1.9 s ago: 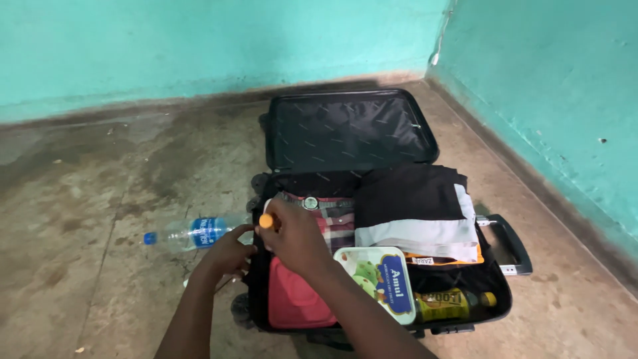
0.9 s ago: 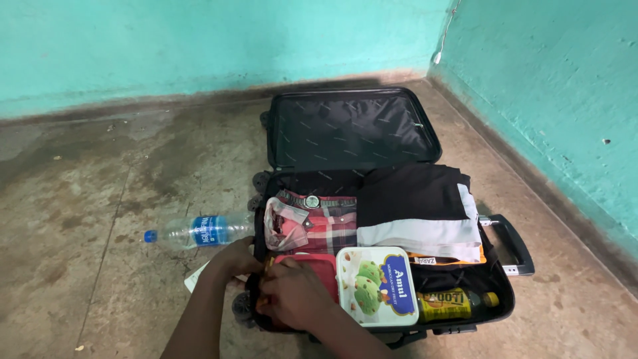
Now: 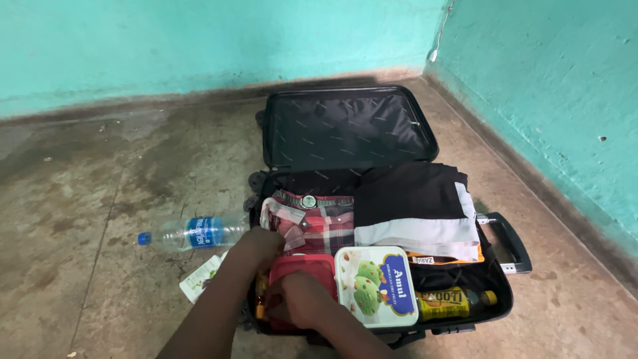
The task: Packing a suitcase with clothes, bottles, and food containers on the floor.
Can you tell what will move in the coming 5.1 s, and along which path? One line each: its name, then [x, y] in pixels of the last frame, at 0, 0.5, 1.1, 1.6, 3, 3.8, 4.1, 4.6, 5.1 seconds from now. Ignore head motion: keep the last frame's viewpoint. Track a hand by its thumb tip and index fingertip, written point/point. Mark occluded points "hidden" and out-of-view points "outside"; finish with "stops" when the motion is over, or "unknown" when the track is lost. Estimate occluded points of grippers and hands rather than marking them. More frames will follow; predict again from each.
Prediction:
white bottle with green leaf label: [203, 278] [203, 278] [203, 278] [209, 271] [387, 221] [351, 219] [340, 224] [351, 226] [352, 230]
left hand: [272, 259]/[274, 253] [273, 256]/[275, 252] [279, 250]/[280, 249] [229, 266]/[216, 242] [364, 177]/[377, 157] [348, 166]/[358, 160] [331, 161]/[346, 158] stops
right hand: [270, 317]/[267, 303] [261, 317]/[259, 297] [267, 314]/[261, 304] [278, 292]/[283, 290] [401, 220]/[332, 232] [375, 212]/[328, 215] [360, 218]/[326, 217] stops

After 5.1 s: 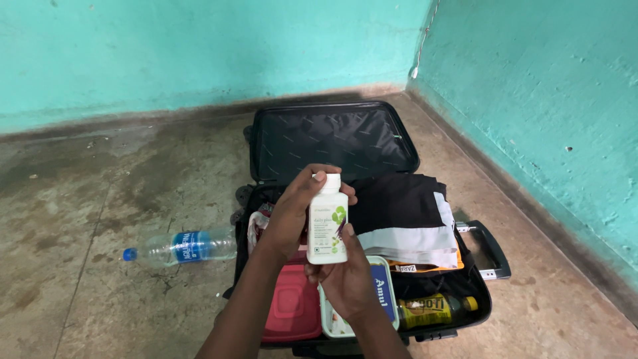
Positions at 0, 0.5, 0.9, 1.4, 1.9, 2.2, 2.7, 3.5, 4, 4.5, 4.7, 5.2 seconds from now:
white bottle with green leaf label: [327, 220] [328, 222] [328, 223] [332, 224] [406, 249] [449, 277] [417, 279] [413, 284] [417, 288] [405, 287] [389, 282] [389, 282]
left hand: [322, 172]/[340, 172] [320, 172]/[341, 174] [321, 174]/[339, 176] [332, 184]/[340, 182] [388, 233]/[383, 205] [401, 289]/[407, 268] [394, 291]/[395, 265] [396, 287]/[402, 265] [398, 299]/[397, 279] [394, 294]/[397, 271] [349, 246]/[346, 229] [204, 261]/[190, 227]
right hand: [354, 227]/[321, 229] [356, 224]/[320, 225] [356, 223]/[320, 223] [329, 230]/[321, 227] [390, 233]/[399, 222] [457, 252]/[475, 255] [424, 264]/[435, 265] [421, 296]/[428, 274] [418, 289]/[426, 282] [406, 271]/[419, 282] [376, 255]/[382, 264] [336, 254]/[337, 253]

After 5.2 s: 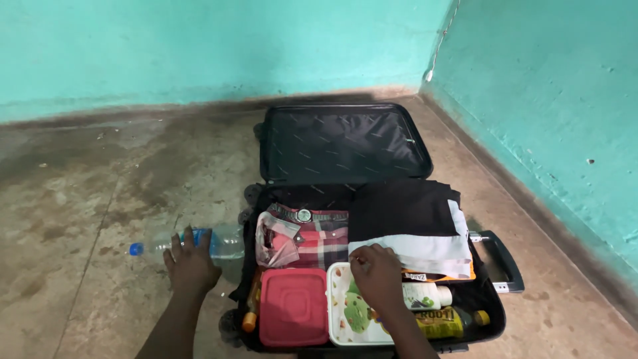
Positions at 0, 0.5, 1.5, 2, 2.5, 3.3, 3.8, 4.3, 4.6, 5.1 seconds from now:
clear Aquafina water bottle: [193, 244] [187, 261] [332, 181] [381, 119] [335, 208] [332, 228] [313, 262] [314, 253] stops
left hand: [216, 262]/[202, 226] [195, 261]/[195, 239] [335, 196]/[348, 150] [367, 187]/[359, 141] [279, 130]/[295, 136] [354, 231]/[345, 195] [355, 259]/[361, 223] [345, 231]/[347, 200] [350, 238]/[352, 204] [355, 237]/[354, 205]
right hand: [354, 261]/[354, 260] [352, 257]/[354, 257] [356, 234]/[352, 215] [409, 196]/[368, 182] [406, 229]/[387, 214] [344, 181]/[367, 187] [353, 233]/[368, 219] [348, 203]/[354, 192] [349, 212]/[338, 194] [361, 214]/[351, 192]

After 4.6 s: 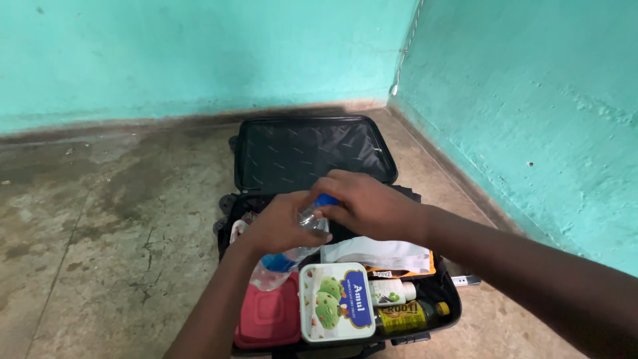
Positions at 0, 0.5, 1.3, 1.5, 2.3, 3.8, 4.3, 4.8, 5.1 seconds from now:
clear Aquafina water bottle: [287, 249] [288, 250] [287, 244] [285, 246] [284, 245] [293, 252] [324, 267] [353, 285] [352, 302]
left hand: [327, 241]/[328, 210] [332, 241]/[330, 211] [321, 209]/[318, 199] [320, 209]/[315, 202] [318, 213]/[319, 201] [326, 223]/[321, 212] [355, 255]/[348, 211] [384, 290]/[372, 209] [388, 287]/[379, 234]
right hand: [323, 216]/[313, 200] [335, 218]/[325, 198] [319, 201]/[305, 191] [315, 202]/[304, 190] [306, 204]/[316, 189] [306, 201]/[322, 198] [329, 200]/[339, 196] [383, 203]/[402, 199] [386, 208]/[405, 212]

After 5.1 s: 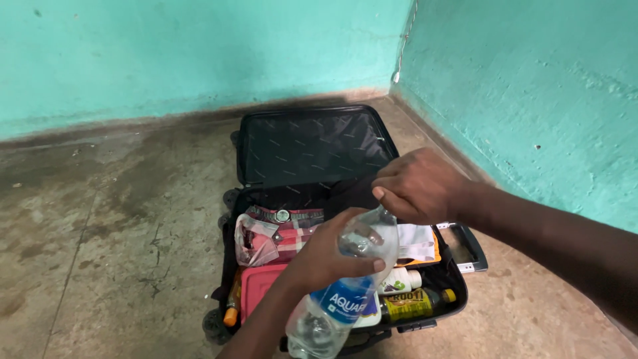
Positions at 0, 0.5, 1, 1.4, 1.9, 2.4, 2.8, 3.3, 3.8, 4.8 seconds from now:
clear Aquafina water bottle: [347, 282] [331, 286] [327, 285] [294, 184] [271, 202] [282, 242] [280, 248] [284, 252] stops
left hand: [380, 266]/[373, 218] [368, 267]/[353, 216] [364, 261]/[340, 213] [314, 177]/[277, 145] [249, 189]/[222, 191] [241, 233]/[242, 246] [233, 255]/[241, 240] [246, 247]/[240, 249] [250, 251]/[248, 253] [257, 253]/[249, 256]
right hand: [378, 192]/[397, 196] [365, 188]/[386, 202] [356, 184]/[379, 205] [322, 147]/[331, 164] [321, 212]/[329, 174] [331, 249]/[322, 227] [323, 244]/[311, 228] [322, 250]/[313, 239] [320, 251]/[318, 246] [314, 255]/[317, 245]

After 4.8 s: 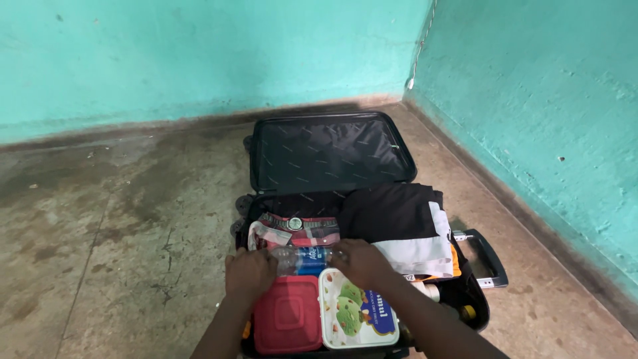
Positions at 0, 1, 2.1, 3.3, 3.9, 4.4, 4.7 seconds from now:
black cloth with pale stripe: hidden hidden outside outside outside [120, 263] [193, 258]
left hand: [272, 259]/[265, 261] [296, 271]/[283, 244] [237, 273]/[229, 249] outside outside [141, 243]/[148, 241] [230, 210]/[238, 208]
right hand: [331, 263]/[333, 252] [324, 267]/[329, 252] [255, 325]/[249, 296] [236, 311]/[236, 278] [241, 313]/[239, 278] [228, 302]/[233, 268] [256, 260]/[275, 225]

